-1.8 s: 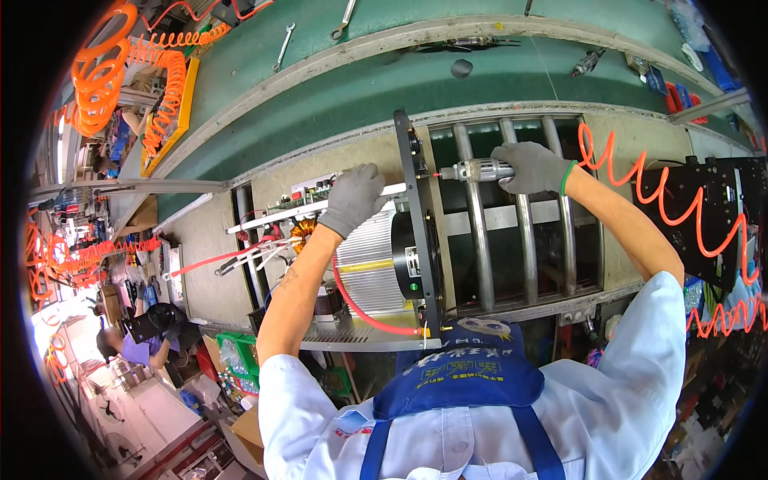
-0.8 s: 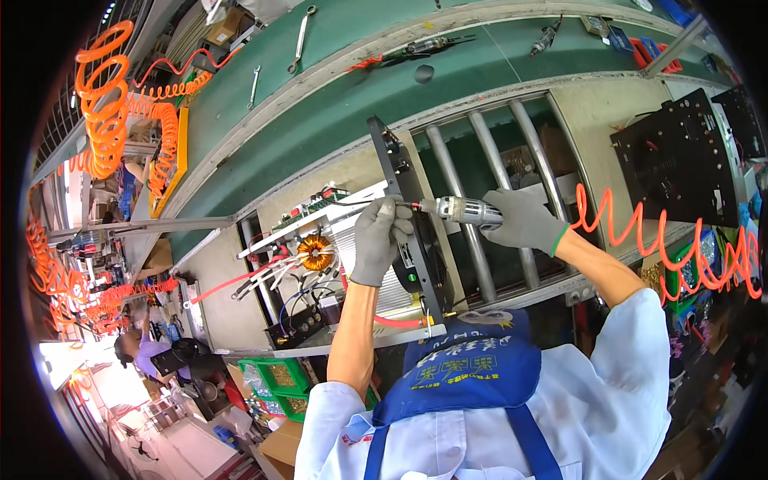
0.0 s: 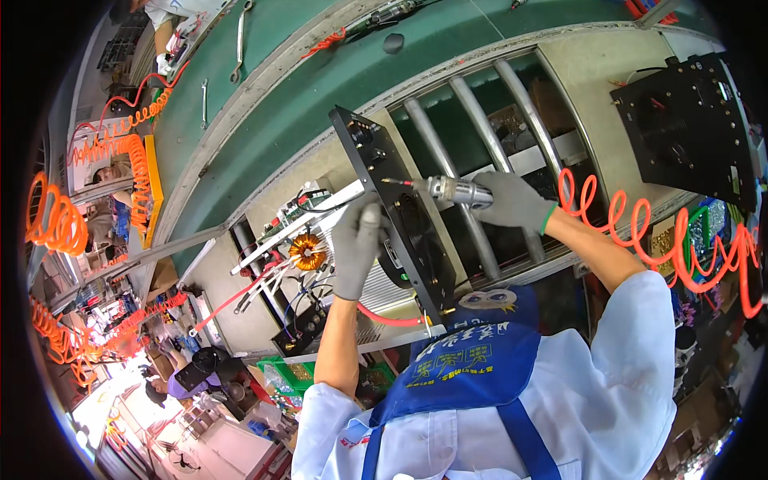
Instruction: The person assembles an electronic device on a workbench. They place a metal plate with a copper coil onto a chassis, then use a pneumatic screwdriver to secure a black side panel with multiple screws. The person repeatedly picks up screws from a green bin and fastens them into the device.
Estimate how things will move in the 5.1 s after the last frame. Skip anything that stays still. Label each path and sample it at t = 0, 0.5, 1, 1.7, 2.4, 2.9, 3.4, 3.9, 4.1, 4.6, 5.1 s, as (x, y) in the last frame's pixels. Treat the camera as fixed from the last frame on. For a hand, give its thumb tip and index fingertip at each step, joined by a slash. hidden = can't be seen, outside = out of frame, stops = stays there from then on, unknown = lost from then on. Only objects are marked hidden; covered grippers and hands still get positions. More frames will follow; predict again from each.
silver pneumatic screwdriver: (458, 191) (450, 205) (455, 161) (452, 151) (450, 145) stops
metal plate with copper coil: (300, 223) (300, 223) (286, 232) (294, 230) (295, 231) (291, 231) (291, 232) (291, 236) (293, 234) stops
left hand: (372, 204)/(374, 199) (369, 201)/(378, 200) (312, 195)/(319, 179) (355, 159)/(358, 163) (356, 160)/(355, 163) (353, 163)/(358, 162) (354, 169)/(358, 160) (358, 184)/(359, 159) (361, 195)/(354, 160) (365, 196)/(355, 158) (363, 198)/(369, 176)
right hand: (478, 211)/(479, 189) (469, 223)/(465, 195) (479, 178)/(481, 162) (477, 166)/(470, 147) (482, 142)/(461, 127) (487, 144)/(471, 134) (477, 156)/(475, 138) (471, 155)/(466, 127) (474, 149)/(466, 126) (486, 137)/(466, 127) (472, 157)/(468, 134)

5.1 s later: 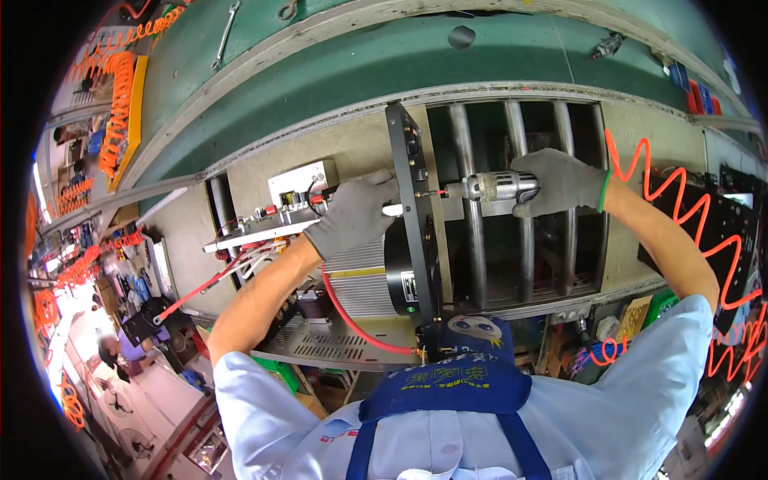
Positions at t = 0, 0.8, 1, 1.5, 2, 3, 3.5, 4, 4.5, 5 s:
silver pneumatic screwdriver: (498, 186) (498, 187) (500, 187) (500, 185) (504, 187) (485, 193) (480, 193) stops
left hand: (389, 213)/(403, 188) (384, 215)/(411, 197) (391, 217)/(409, 182) (386, 220)/(396, 170) (392, 218)/(393, 167) (376, 223)/(372, 185) (382, 194)/(375, 181) stops
right hand: (523, 211)/(523, 181) (518, 209)/(521, 175) (519, 209)/(522, 175) (519, 208)/(521, 174) (521, 211)/(520, 176) (501, 211)/(503, 177) (501, 211)/(505, 179) (496, 210)/(500, 181) stops

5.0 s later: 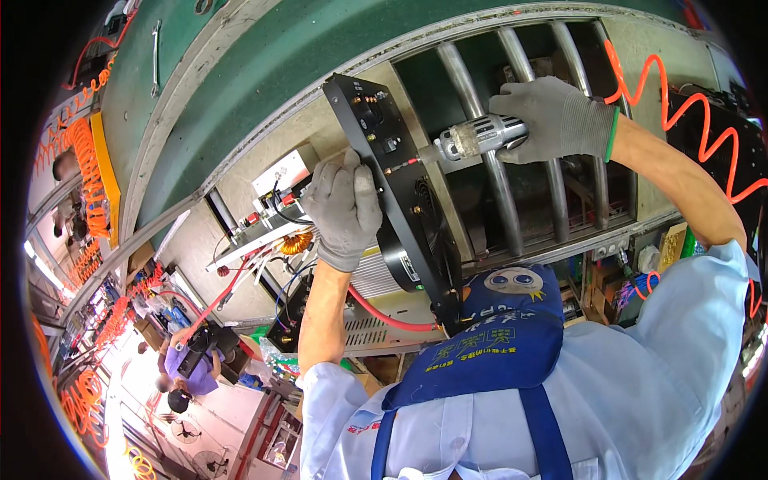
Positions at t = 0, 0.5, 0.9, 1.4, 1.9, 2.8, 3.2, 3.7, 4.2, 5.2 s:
silver pneumatic screwdriver: (479, 137) (478, 131) (476, 127) (473, 121) (468, 116) (486, 175) (488, 166) (480, 123) (477, 104) (329, 120)
metal plate with copper coil: (286, 230) (285, 231) (285, 231) (287, 230) (284, 232) (278, 236) (273, 238) (269, 241) (265, 242) (268, 235)
left hand: (363, 168)/(357, 152) (363, 169)/(357, 153) (362, 168)/(357, 152) (362, 168)/(356, 154) (362, 168)/(357, 156) (361, 168)/(358, 165) (363, 164)/(359, 161) (363, 165)/(360, 159) (379, 198)/(350, 185) (363, 192)/(351, 189)
right hand: (509, 152)/(502, 110) (511, 145)/(498, 103) (503, 141)/(502, 99) (504, 129)/(498, 95) (500, 122)/(492, 88) (504, 207)/(519, 168) (509, 195)/(518, 154) (507, 135)/(496, 102) (501, 146)/(497, 115) (360, 133)/(333, 99)

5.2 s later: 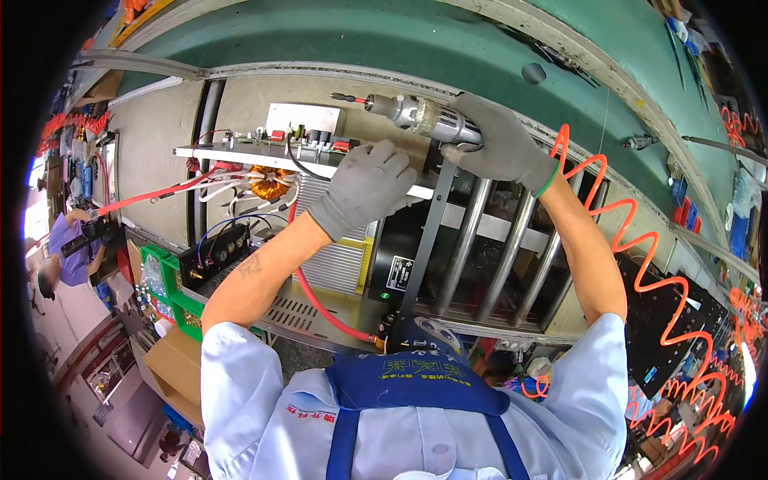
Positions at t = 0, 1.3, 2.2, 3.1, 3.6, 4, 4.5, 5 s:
silver pneumatic screwdriver: (434, 121) (426, 111) (506, 223) (501, 217) (504, 220) (499, 309) (490, 354) (486, 352)
left hand: (401, 191)/(397, 182) (447, 183)/(431, 167) (429, 178)/(434, 157) (421, 179)/(428, 159) (418, 173)/(426, 156) (368, 149)/(399, 135) (368, 233)/(381, 208) (341, 269)/(358, 249)
right hand: (449, 151)/(450, 111) (445, 145)/(448, 107) (517, 252)/(531, 228) (515, 242)/(523, 218) (513, 248)/(526, 221) (491, 334)/(502, 318) (484, 373)/(492, 367) (484, 372)/(492, 365)

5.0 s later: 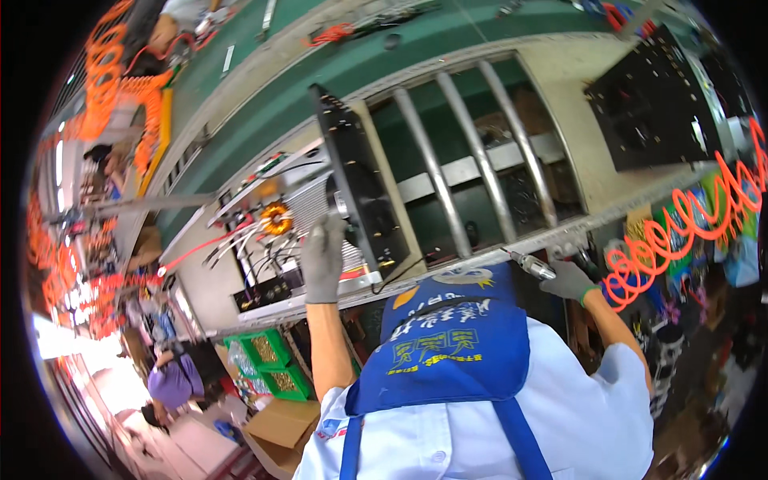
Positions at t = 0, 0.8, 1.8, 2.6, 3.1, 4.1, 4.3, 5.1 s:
silver pneumatic screwdriver: (534, 266) (519, 261) (460, 264) (414, 186) (423, 151) (427, 145) (423, 147) (434, 139)
left hand: (314, 227)/(326, 214) (367, 225)/(373, 218) (376, 226)/(389, 232) (348, 175)/(358, 180) (322, 151)/(316, 156) (320, 150)/(314, 155) (318, 152)/(313, 155) (319, 138)/(313, 153)
right hand: (544, 287)/(552, 278) (527, 286)/(534, 268) (469, 260)/(463, 263) (424, 212)/(427, 198) (437, 158)/(438, 146) (435, 148)/(432, 137) (433, 153)/(430, 140) (439, 148)/(436, 135)

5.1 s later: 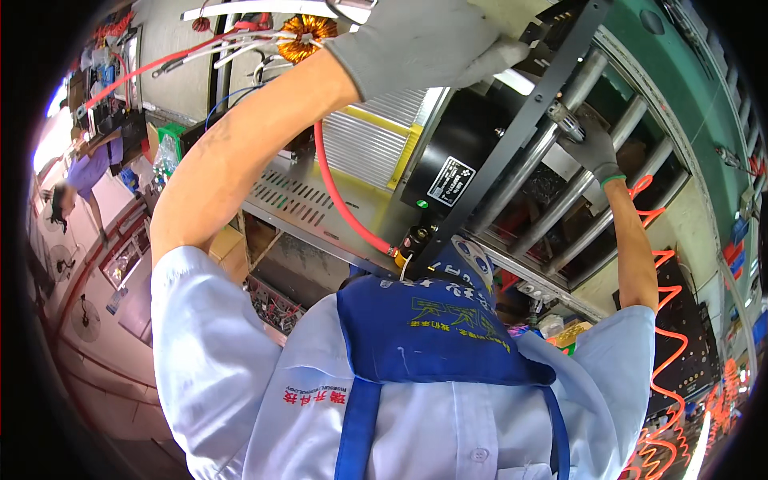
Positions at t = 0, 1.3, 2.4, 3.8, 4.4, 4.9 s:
silver pneumatic screwdriver: (566, 122) (547, 112) (513, 280) (474, 328) stops
metal plate with copper coil: (330, 10) hidden (470, 96) hidden hidden hidden
left hand: (517, 54)/(471, 41) (527, 20)/(541, 39) (503, 204)/(527, 181) (539, 352)/(546, 350) (566, 320)/(575, 317) (561, 337)/(572, 337)
right hand: (561, 137)/(571, 120) (555, 135)/(564, 114) (504, 303)/(513, 293) (458, 334)/(463, 330) stops

